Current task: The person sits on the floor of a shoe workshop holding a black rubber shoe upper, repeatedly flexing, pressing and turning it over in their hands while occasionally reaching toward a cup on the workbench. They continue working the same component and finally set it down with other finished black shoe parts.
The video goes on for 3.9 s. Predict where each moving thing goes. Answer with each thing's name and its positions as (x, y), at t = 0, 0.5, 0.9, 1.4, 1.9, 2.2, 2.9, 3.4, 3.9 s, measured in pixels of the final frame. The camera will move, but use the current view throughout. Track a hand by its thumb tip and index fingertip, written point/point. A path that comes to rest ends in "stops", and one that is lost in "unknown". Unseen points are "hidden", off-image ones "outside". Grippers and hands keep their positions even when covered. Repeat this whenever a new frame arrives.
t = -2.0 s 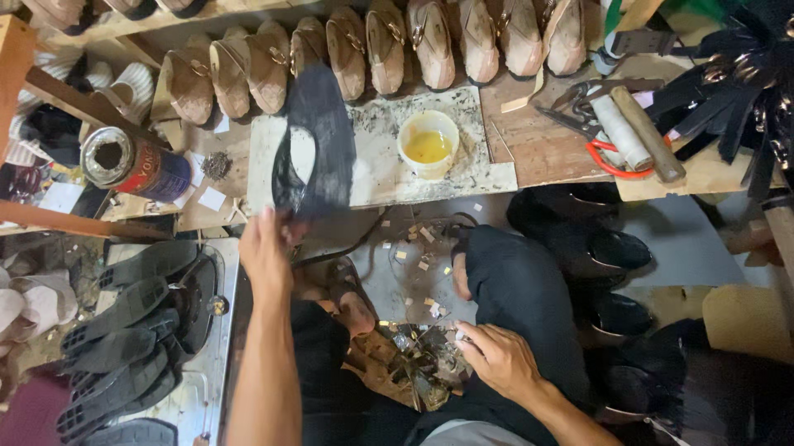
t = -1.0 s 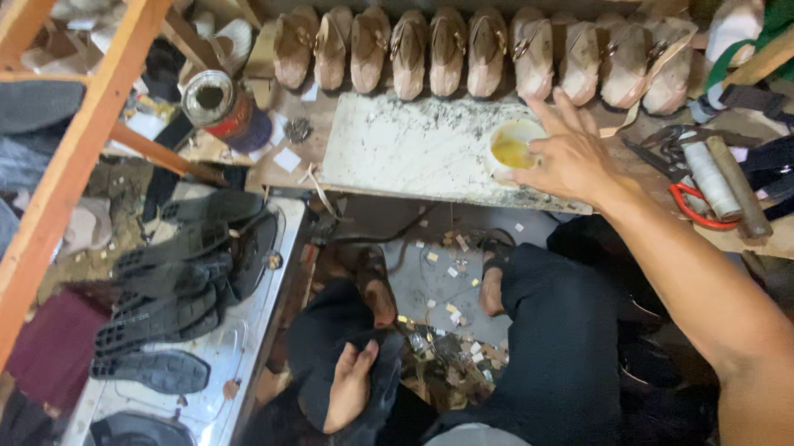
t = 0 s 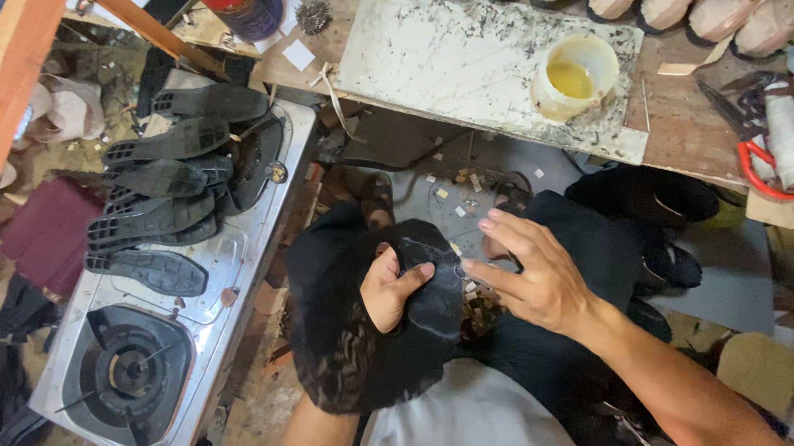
black shoe upper: (372, 322) (396, 324) (413, 320) (363, 295) (382, 321) (388, 325) (409, 325) (423, 301) (392, 301)
left hand: (430, 266)/(434, 254) (427, 262)/(432, 251) (398, 252)/(395, 244) (363, 252)/(368, 244) (384, 244)/(401, 242) (410, 239)/(432, 243) (411, 238)/(423, 235) (406, 240)/(409, 221) (393, 242)/(409, 249)
right hand: (490, 283)/(466, 268) (490, 275)/(462, 267) (511, 238)/(488, 225) (534, 115)/(563, 73) (528, 195)/(529, 187) (465, 290)/(446, 261) (482, 283)/(451, 273) (467, 289)/(458, 238) (507, 181)/(504, 142)

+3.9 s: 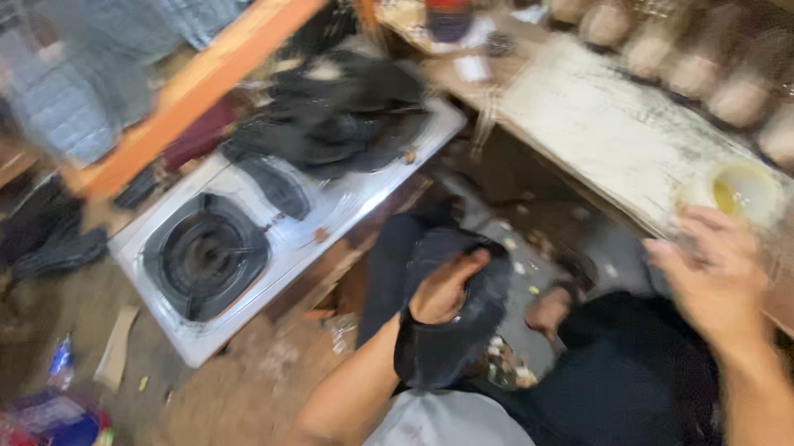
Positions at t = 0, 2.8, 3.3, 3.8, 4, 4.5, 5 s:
black shoe upper: (453, 310) (472, 275) (473, 276) (477, 284) (455, 307) (473, 316) (470, 312)
left hand: (480, 259)/(490, 272) (481, 232)/(499, 241) (483, 231)/(501, 239) (487, 234)/(504, 243) (486, 258)/(501, 263) (509, 252)/(525, 264) (506, 248)/(518, 261)

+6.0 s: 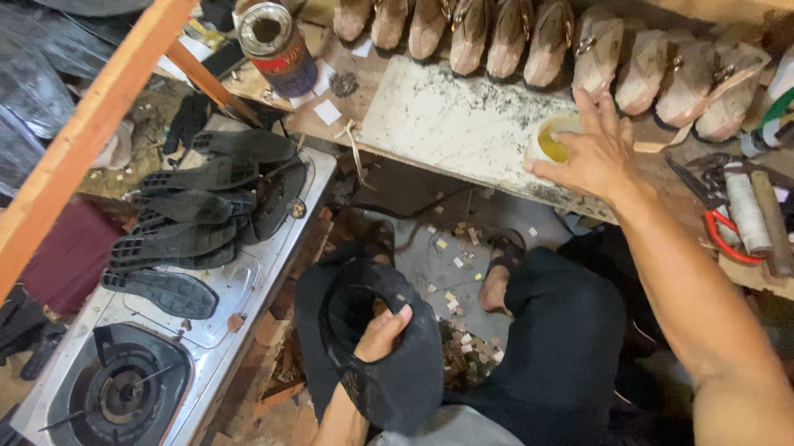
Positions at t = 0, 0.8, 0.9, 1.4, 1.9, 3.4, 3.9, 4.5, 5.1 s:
black shoe upper: (385, 347) (399, 332) (404, 338) (407, 339) (390, 329) (380, 333) (399, 354) (381, 344) (358, 336)
left hand: (407, 311)/(415, 321) (422, 292)/(437, 299) (427, 297)/(438, 308) (422, 302)/(421, 330) (408, 284)/(424, 277) (417, 313)/(429, 313) (440, 336)/(454, 325) (426, 325)/(438, 317) (402, 306)/(419, 302)
right hand: (529, 174)/(549, 142) (468, 323)/(449, 295) (466, 312)/(445, 290) (474, 321)/(453, 309) (476, 315)/(453, 307) (531, 259)/(522, 248) (480, 322)/(454, 313) (481, 338)/(471, 335) (469, 328)/(456, 323)

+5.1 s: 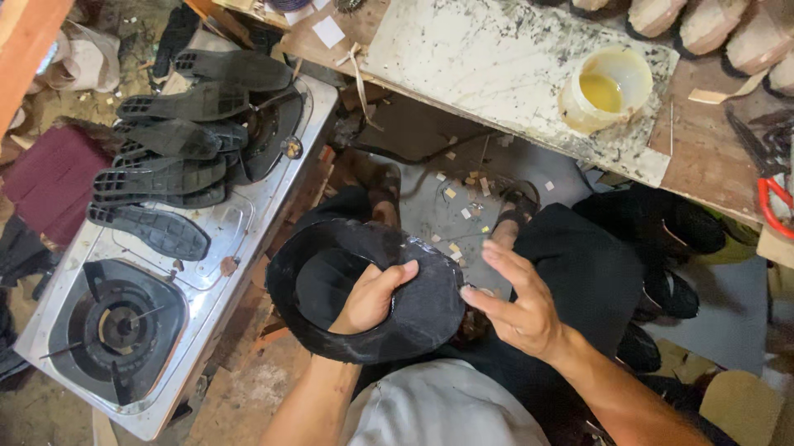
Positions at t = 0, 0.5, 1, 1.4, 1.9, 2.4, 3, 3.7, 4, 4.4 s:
black shoe upper: (370, 295) (389, 304) (380, 314) (370, 315) (400, 321) (398, 327) (395, 321) (414, 313) (412, 309) (420, 304)
left hand: (420, 266)/(437, 263) (429, 273)/(445, 273) (394, 262)/(413, 275) (384, 265)/(395, 254) (428, 272)/(441, 259) (425, 272)/(439, 261) (417, 259)/(430, 251) (421, 264)/(429, 260) (417, 256)/(429, 253) (426, 262)/(438, 257)
right hand: (489, 294)/(478, 290) (505, 275)/(477, 260) (579, 121)/(607, 84) (597, 123)/(618, 118) (488, 276)/(471, 256) (497, 277)/(479, 265) (498, 283)/(478, 267) (530, 189)/(537, 152) (592, 123)/(610, 120) (475, 274)/(460, 245)

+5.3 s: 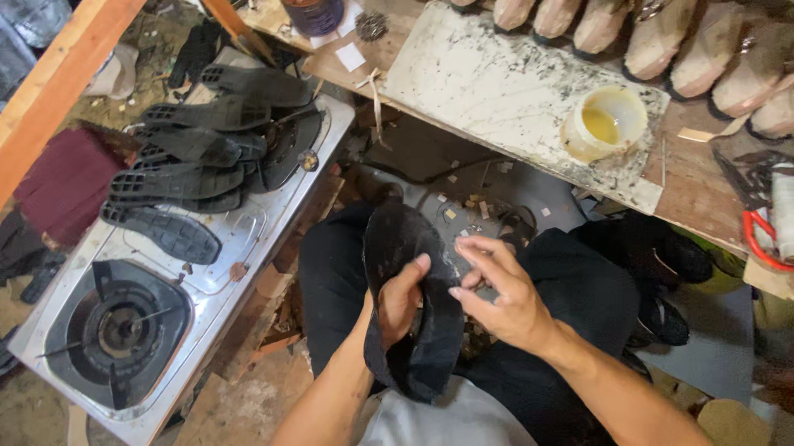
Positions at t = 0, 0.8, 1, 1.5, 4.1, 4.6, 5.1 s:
black shoe upper: (412, 304) (392, 301) (408, 296) (421, 310) (394, 269) (397, 286) (405, 289)
left hand: (420, 263)/(424, 267) (404, 270)/(404, 288) (421, 269)/(426, 280) (437, 273)/(453, 276) (408, 266)/(410, 270) (426, 281)/(439, 275) (433, 279)/(445, 277)
right hand: (459, 292)/(458, 247) (587, 150)/(608, 138) (533, 238)/(536, 222) (481, 292)/(461, 277) unknown

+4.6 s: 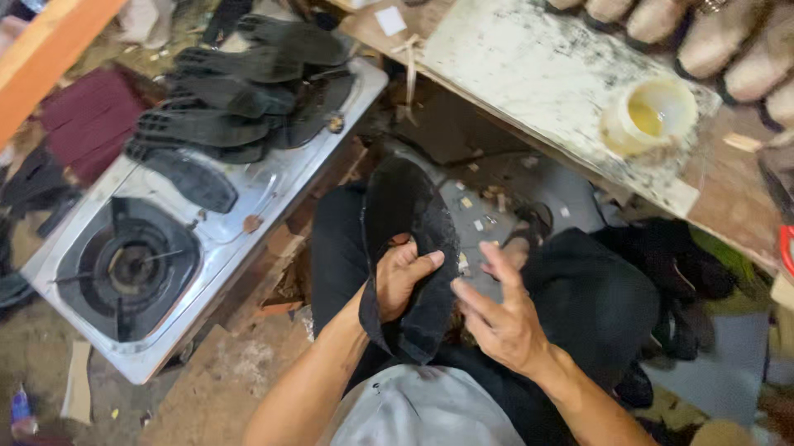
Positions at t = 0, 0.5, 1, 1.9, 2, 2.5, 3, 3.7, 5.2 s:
black shoe upper: (409, 258) (416, 261) (409, 264) (412, 277) (415, 292) (419, 316) (405, 309) (367, 275) outside
left hand: (439, 256)/(453, 252) (447, 255)/(459, 255) (448, 276)/(460, 281) (451, 280)/(466, 280) (451, 283)/(467, 280) (451, 288)/(462, 278) (454, 289)/(464, 289) (465, 299)/(482, 298) (436, 310)/(432, 302)
right hand: (469, 305)/(459, 281) (480, 314)/(467, 297) (476, 309)/(481, 280) (483, 331)/(465, 324) (482, 350)/(459, 334) (496, 334)/(473, 329) (500, 359)/(481, 349) (462, 364)/(514, 322) outside

